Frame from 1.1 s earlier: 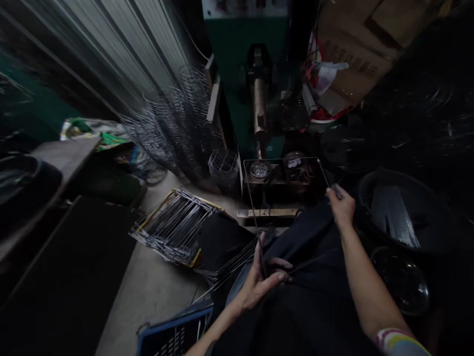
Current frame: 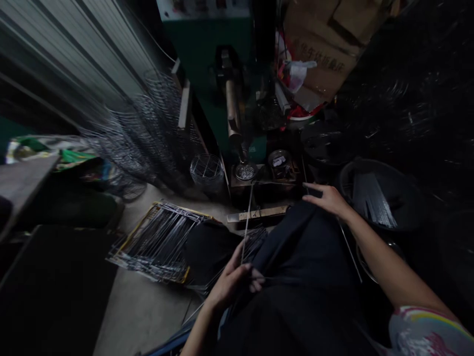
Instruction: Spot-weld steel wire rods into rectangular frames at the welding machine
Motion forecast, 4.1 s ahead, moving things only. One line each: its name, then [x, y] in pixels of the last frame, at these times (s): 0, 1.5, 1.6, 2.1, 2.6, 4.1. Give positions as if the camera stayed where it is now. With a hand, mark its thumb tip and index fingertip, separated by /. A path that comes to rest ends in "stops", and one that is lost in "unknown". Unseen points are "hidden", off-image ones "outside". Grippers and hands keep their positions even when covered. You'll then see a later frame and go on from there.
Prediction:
rectangular wire frame: [285, 232] [270, 211] [268, 212] [259, 214] [259, 210] [228, 139]
straight steel rod: [350, 249] [270, 207] [267, 209] [260, 212] [260, 207] [228, 137]
left hand: [251, 262]/[246, 239] [234, 257]/[225, 237] [229, 261]/[221, 241] [221, 275]/[212, 252] [220, 270]/[212, 246] [203, 173]/[194, 162]
right hand: [305, 196]/[304, 183] [281, 251]/[271, 230] [281, 255]/[269, 233] [285, 259]/[263, 240] [284, 253]/[265, 236] [248, 159]/[245, 149]

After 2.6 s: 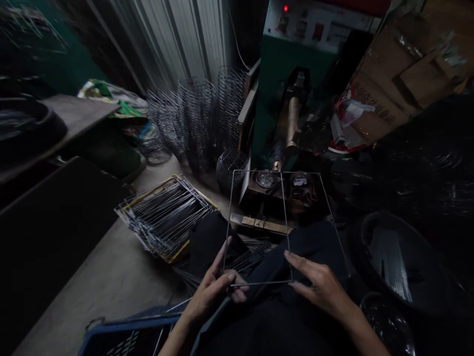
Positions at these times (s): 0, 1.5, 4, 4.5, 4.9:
rectangular wire frame: [285, 225] [275, 148] hidden hidden [287, 206]
straight steel rod: [286, 222] [277, 146] hidden hidden hidden
left hand: [233, 272]/[226, 242] [242, 169]/[236, 156] unknown
right hand: [297, 282]/[285, 255] [286, 173]/[287, 163] [378, 309]/[378, 306] [391, 316]/[388, 309] [390, 303]/[386, 298]

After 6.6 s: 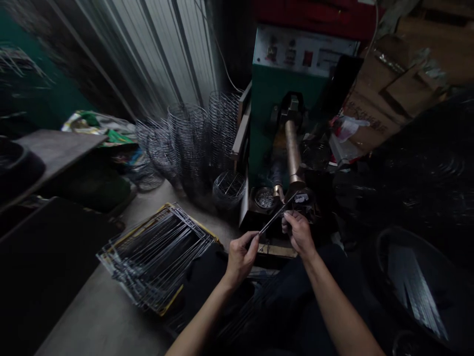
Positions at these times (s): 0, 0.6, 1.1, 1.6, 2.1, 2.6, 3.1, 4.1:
rectangular wire frame: [277, 216] [276, 210] [279, 212] [281, 207] [268, 217] [84, 262] hidden hidden
left hand: [259, 237]/[263, 236] [259, 231]/[263, 231] [262, 227]/[266, 229] [264, 214]/[266, 216] [242, 231]/[247, 229] [85, 281]/[102, 279] unknown
right hand: [284, 213]/[285, 217] [284, 209]/[286, 213] [287, 208]/[288, 215] [290, 203]/[291, 210] [278, 267]/[282, 273] [273, 293]/[272, 292] [280, 288]/[278, 286] [415, 289]/[417, 290]

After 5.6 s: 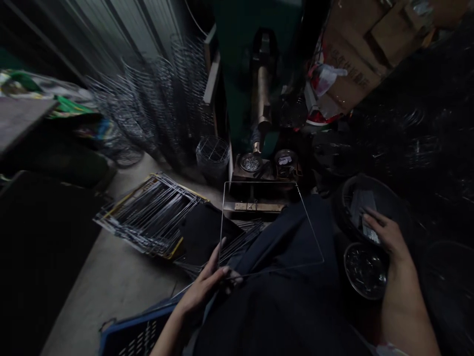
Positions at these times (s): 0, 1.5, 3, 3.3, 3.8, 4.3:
rectangular wire frame: [268, 225] [273, 214] [269, 204] stops
straight steel rod: [366, 216] [263, 210] [269, 202] stops
left hand: [228, 265]/[223, 241] [234, 251]/[224, 232] [228, 249]/[215, 229] [229, 247]/[217, 228] [228, 252]/[217, 231] [228, 252]/[216, 230]
right hand: [363, 215]/[364, 209] [271, 252]/[263, 227] [280, 253]/[270, 228] [279, 253]/[270, 228] stops

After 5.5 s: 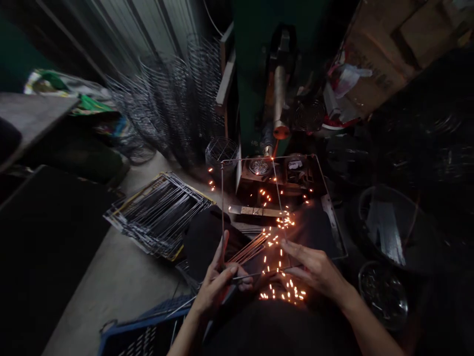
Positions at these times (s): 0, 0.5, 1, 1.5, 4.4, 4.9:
rectangular wire frame: [278, 213] [275, 191] [270, 132] [264, 128] [287, 192] [276, 184]
straight steel rod: [280, 206] [278, 191] [269, 128] [264, 125] hidden hidden
left hand: [236, 265]/[225, 237] [236, 237]/[223, 213] [236, 160]/[226, 145] [230, 156]/[220, 142] [271, 200]/[268, 198] [253, 194]/[255, 197]
right hand: [290, 269]/[283, 244] [283, 241]/[278, 221] [283, 164]/[283, 149] [279, 159]/[279, 146] [377, 276]/[372, 274] unknown

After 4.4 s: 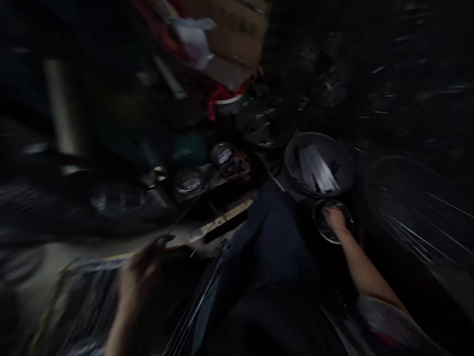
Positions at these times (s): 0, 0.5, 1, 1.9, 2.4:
rectangular wire frame: [194, 213] [168, 219] [151, 217] [136, 206] [132, 209]
left hand: [168, 244]/[173, 237] [140, 255]/[152, 251] [131, 257]/[142, 252] [119, 252]/[130, 245] [114, 251]/[126, 244]

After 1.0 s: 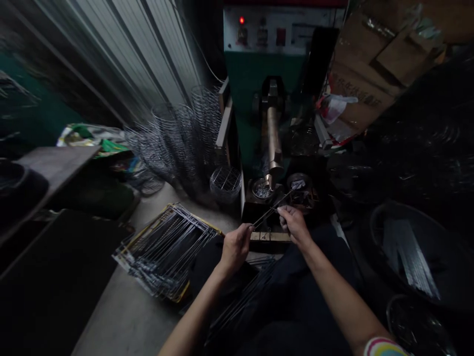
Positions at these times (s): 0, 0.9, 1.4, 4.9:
rectangular wire frame: [271, 211] [267, 198] [264, 199] hidden
left hand: [252, 230]/[256, 231] [247, 222]/[252, 221] [246, 219]/[250, 219] [266, 228]/[266, 230]
right hand: [278, 209]/[279, 215] [273, 197]/[276, 203] [271, 195]/[273, 200] [390, 259]/[397, 261]

